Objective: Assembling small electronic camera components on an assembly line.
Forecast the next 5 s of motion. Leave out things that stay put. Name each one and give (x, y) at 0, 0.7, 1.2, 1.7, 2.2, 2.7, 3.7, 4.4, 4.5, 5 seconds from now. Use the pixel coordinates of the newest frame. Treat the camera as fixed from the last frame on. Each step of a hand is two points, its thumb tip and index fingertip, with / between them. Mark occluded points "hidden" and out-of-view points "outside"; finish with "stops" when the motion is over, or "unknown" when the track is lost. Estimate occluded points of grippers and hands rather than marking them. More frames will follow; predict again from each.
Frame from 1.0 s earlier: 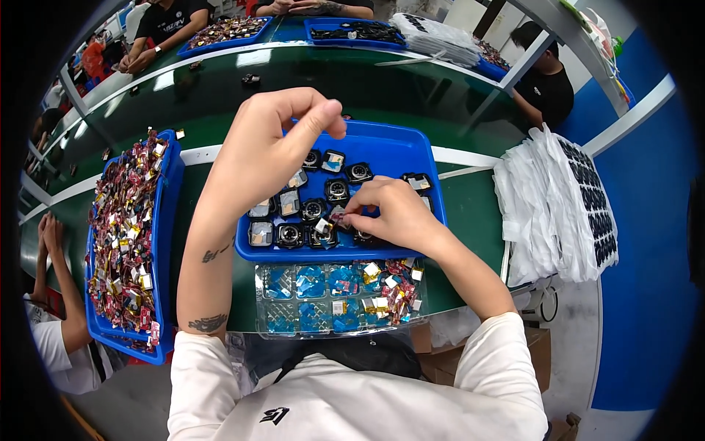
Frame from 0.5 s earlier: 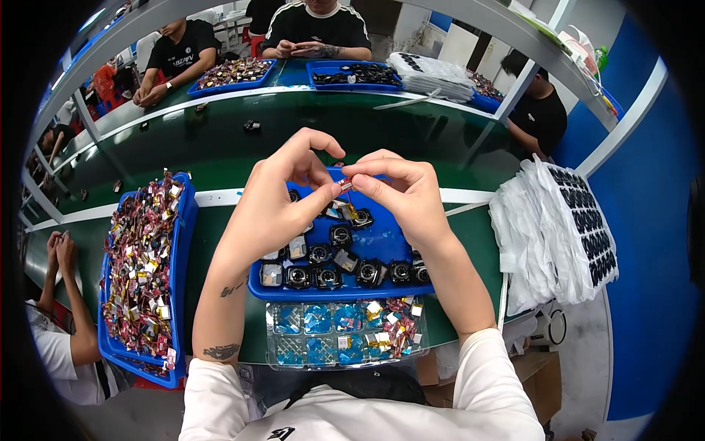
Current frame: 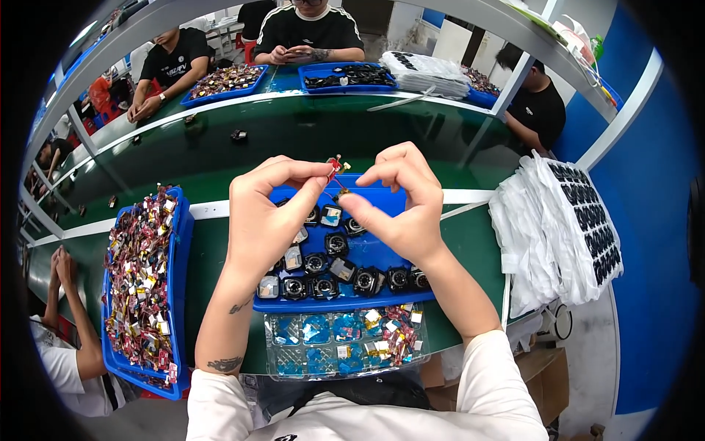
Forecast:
red circuit board with wired battery: (334, 169) (324, 196) (314, 197) (306, 193) (310, 201) (306, 193) (300, 189) (319, 193) (324, 192) (349, 184)
black square camera housing: (355, 226) (355, 226) (355, 226) (355, 226) (355, 226) (356, 224) (336, 190) (342, 186) (348, 184) (364, 184)
left hand: (321, 182)/(328, 172) (342, 204)/(338, 200) (340, 198)/(339, 195) (331, 188)/(329, 190) (339, 204)/(335, 207) (333, 193)/(332, 193) (322, 183)/(318, 183) (334, 187)/(331, 182) (335, 186)/(330, 180) (343, 192)/(340, 193)
right hand: (347, 199)/(362, 179) (362, 183)/(360, 182) (361, 191)/(356, 197) (353, 187)/(352, 191) (380, 180)/(375, 176) (363, 241)/(354, 210) (346, 210)/(337, 168) (351, 185)/(354, 173) (359, 179)/(362, 169) (361, 177)/(363, 164)

